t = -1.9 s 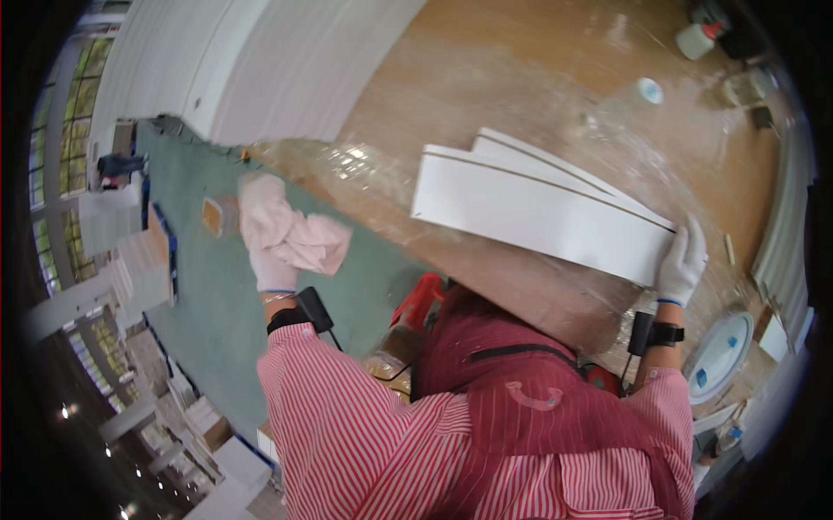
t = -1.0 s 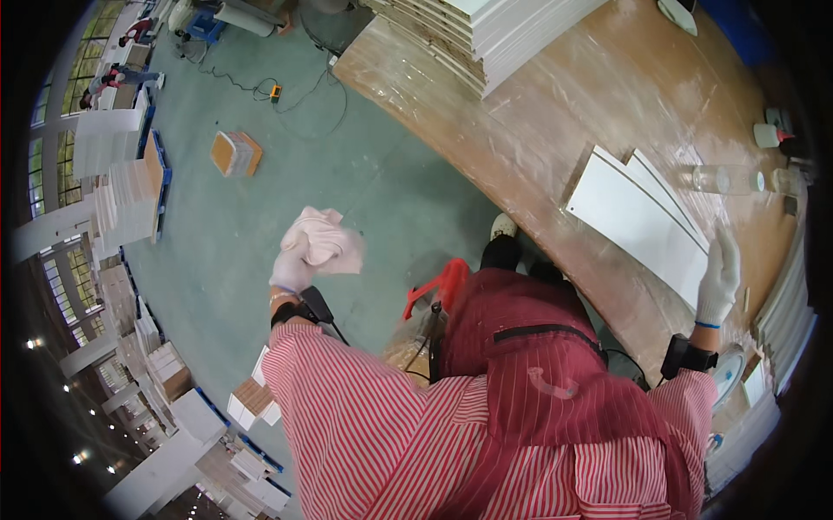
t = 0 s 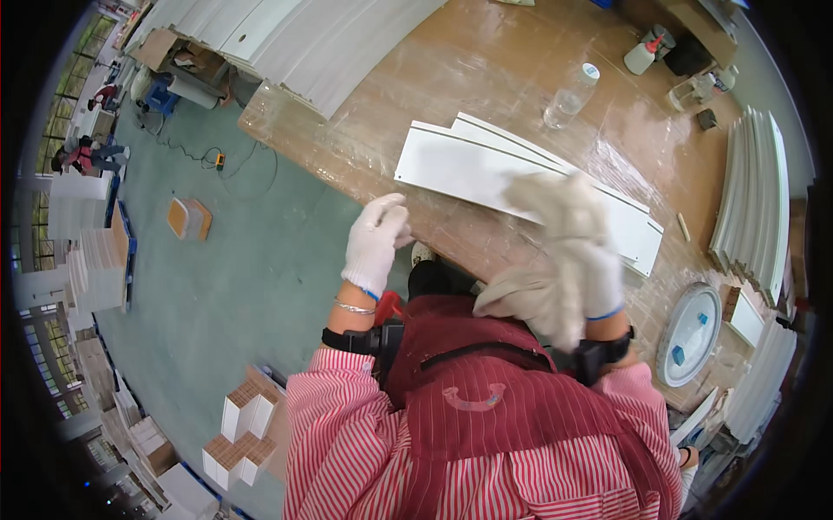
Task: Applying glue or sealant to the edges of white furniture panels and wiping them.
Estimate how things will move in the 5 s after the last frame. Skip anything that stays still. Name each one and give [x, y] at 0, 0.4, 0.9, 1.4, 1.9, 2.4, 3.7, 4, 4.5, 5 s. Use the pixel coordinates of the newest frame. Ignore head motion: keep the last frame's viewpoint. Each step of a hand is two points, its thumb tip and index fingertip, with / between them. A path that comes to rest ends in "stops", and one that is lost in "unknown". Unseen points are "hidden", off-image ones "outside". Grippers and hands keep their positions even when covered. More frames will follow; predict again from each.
cream wiping cloth: [547, 253] [593, 231] [400, 210] [484, 170] [671, 252] [672, 275] stops
white grooved furniture panel: [514, 182] [511, 184] [523, 203] [539, 214] [530, 190] [673, 127] outside outside outside outside
white grooved furniture panel: [527, 147] [527, 147] [527, 147] [527, 147] [527, 147] [527, 147] [527, 147] [527, 147] [527, 147] [563, 200]
left hand: [406, 211]/[406, 200] [377, 162]/[409, 174] [369, 169]/[415, 174] [397, 176]/[403, 171] [358, 180]/[361, 161] outside [336, 181]/[339, 185] [323, 170]/[323, 176] [374, 161]/[377, 165] [459, 177]/[456, 164]
right hand: [568, 248]/[568, 202] [590, 204]/[607, 185] [397, 214]/[404, 211] [484, 192]/[492, 181] [666, 243]/[686, 230] [697, 219]/[714, 198] outside outside [349, 69]/[359, 36] [645, 270]/[648, 268]

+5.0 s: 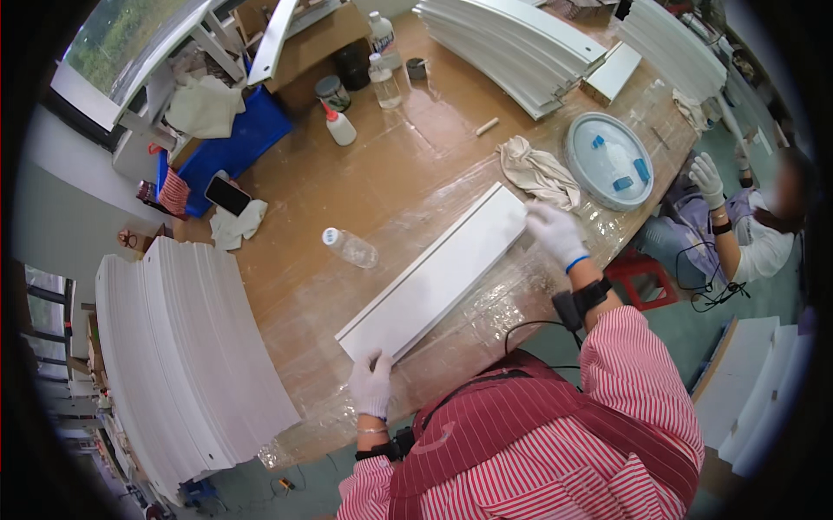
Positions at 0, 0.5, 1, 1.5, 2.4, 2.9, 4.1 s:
cream wiping cloth: [538, 173] [530, 162] [458, 189] [521, 138] stops
small metal scraper blade: hidden [530, 233] [530, 233] [530, 233] [534, 321] [506, 242] hidden
left hand: [383, 357]/[373, 351] [385, 336]/[330, 336] [382, 342]/[329, 339] [378, 341]/[328, 337] [391, 331]/[339, 332] [387, 353]/[347, 354] [409, 373]/[355, 359]
right hand: [524, 221]/[525, 209] [545, 181]/[539, 170] [499, 196]/[493, 182] [542, 257]/[538, 240] [555, 323]/[548, 303] [530, 243]/[526, 248] [431, 280]/[422, 268]

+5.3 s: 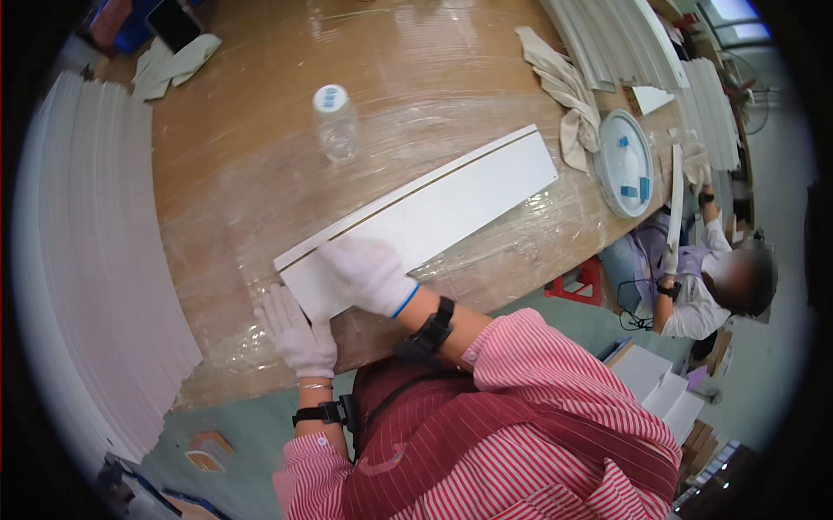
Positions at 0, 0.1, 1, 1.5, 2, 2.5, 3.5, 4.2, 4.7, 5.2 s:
white grooved furniture panel: [423, 217] [423, 217] [423, 217] [423, 217] [423, 217] [423, 217] [423, 217] [425, 236] [425, 231] [433, 240]
small metal scraper blade: hidden hidden hidden [344, 299] hidden hidden hidden hidden [468, 135] hidden
left hand: [330, 309]/[284, 285] [319, 311]/[279, 289] [311, 316]/[270, 294] [315, 313]/[275, 289] [346, 306]/[300, 281] [354, 289]/[307, 268] [354, 239]/[304, 225] [397, 250]/[355, 230] [417, 270]/[366, 233] [413, 297]/[381, 225]
right hand: [342, 267]/[334, 253] [396, 224]/[389, 210] [536, 136]/[540, 128] [383, 293]/[372, 285] [355, 299]/[339, 287] [345, 269]/[333, 256] unknown

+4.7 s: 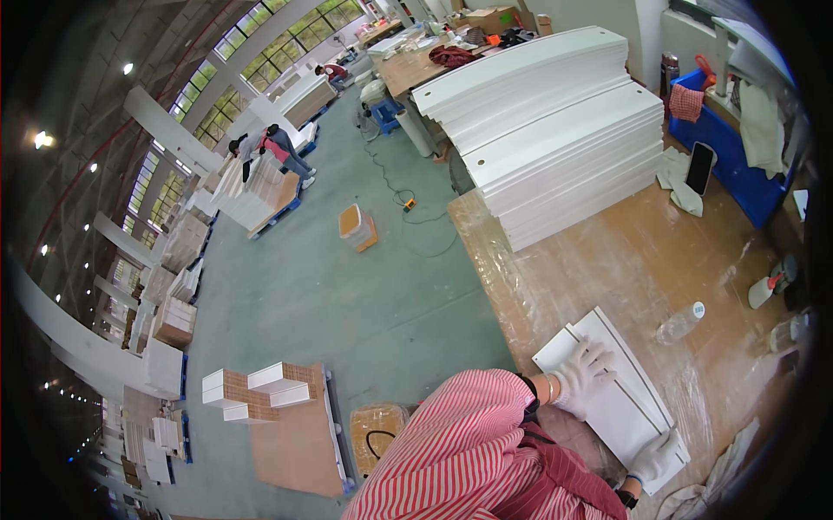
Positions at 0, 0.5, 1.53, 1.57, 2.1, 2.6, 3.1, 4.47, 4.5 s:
white grooved furniture panel: [614, 409] [616, 410] [632, 398] stops
small metal scraper blade: [674, 428] hidden hidden hidden hidden [672, 454] [658, 442] hidden hidden
left hand: [587, 409]/[611, 368] [563, 411]/[616, 378] [633, 371]/[645, 357] [633, 370]/[647, 351] [615, 368]/[623, 337] stops

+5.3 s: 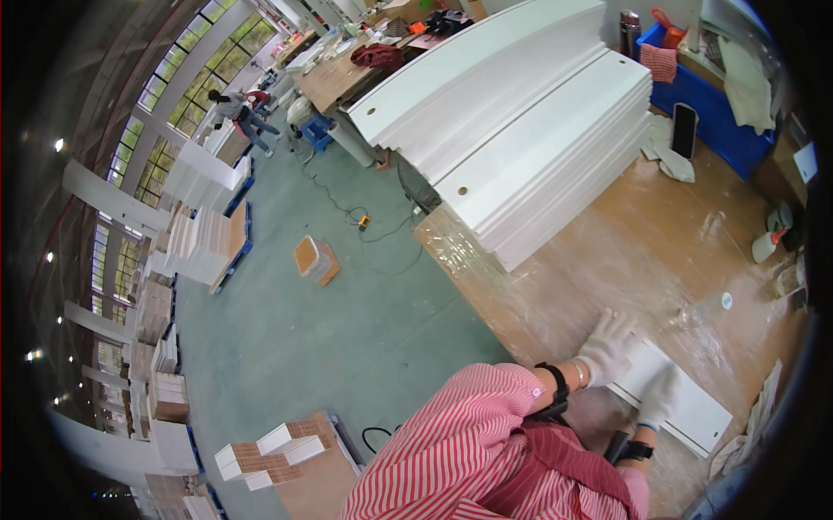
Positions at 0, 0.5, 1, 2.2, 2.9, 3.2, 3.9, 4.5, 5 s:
small metal scraper blade: hidden hidden hidden hidden [684, 404] [669, 391] [627, 356] hidden hidden
left hand: [624, 364]/[634, 329] [594, 357]/[600, 338] [589, 374]/[597, 342] [600, 349]/[594, 343] [577, 325]/[562, 324] [572, 316]/[558, 319] [574, 314]/[562, 321] [592, 326]/[588, 330] [561, 301]/[556, 318]
right hand: [667, 378]/[677, 368] [651, 361]/[661, 352] [653, 356]/[662, 347] [656, 362]/[664, 354] [670, 417]/[681, 406] [672, 407]/[673, 404] [632, 382]/[639, 364] [614, 326]/[620, 313] [628, 334]/[635, 327]

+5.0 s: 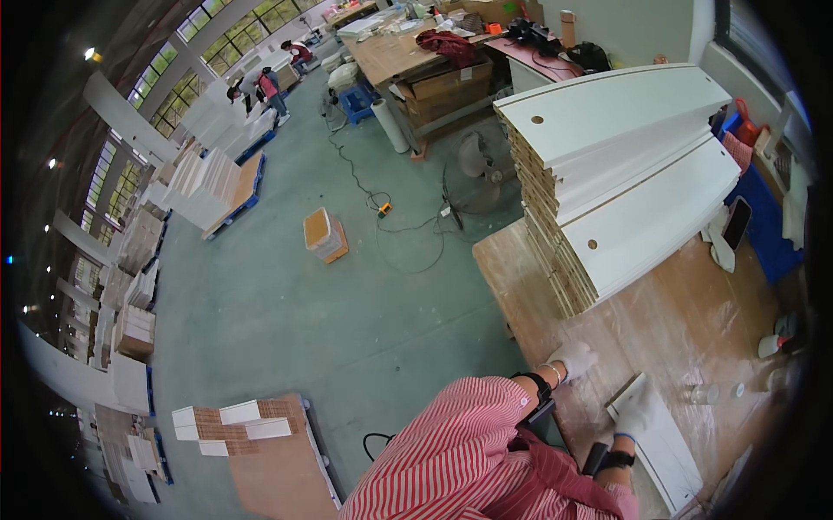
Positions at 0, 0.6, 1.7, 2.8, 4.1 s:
small metal scraper blade: hidden [612, 385] [673, 489] [653, 464] [600, 402]
left hand: [596, 353]/[585, 367] [593, 353]/[586, 367] [609, 370]/[590, 374] [602, 360]/[586, 367] [625, 392]/[605, 401]
right hand: [640, 395]/[646, 388] [615, 400]/[619, 392] [665, 491]/[670, 487] [646, 482]/[658, 470] [590, 420]/[595, 416]

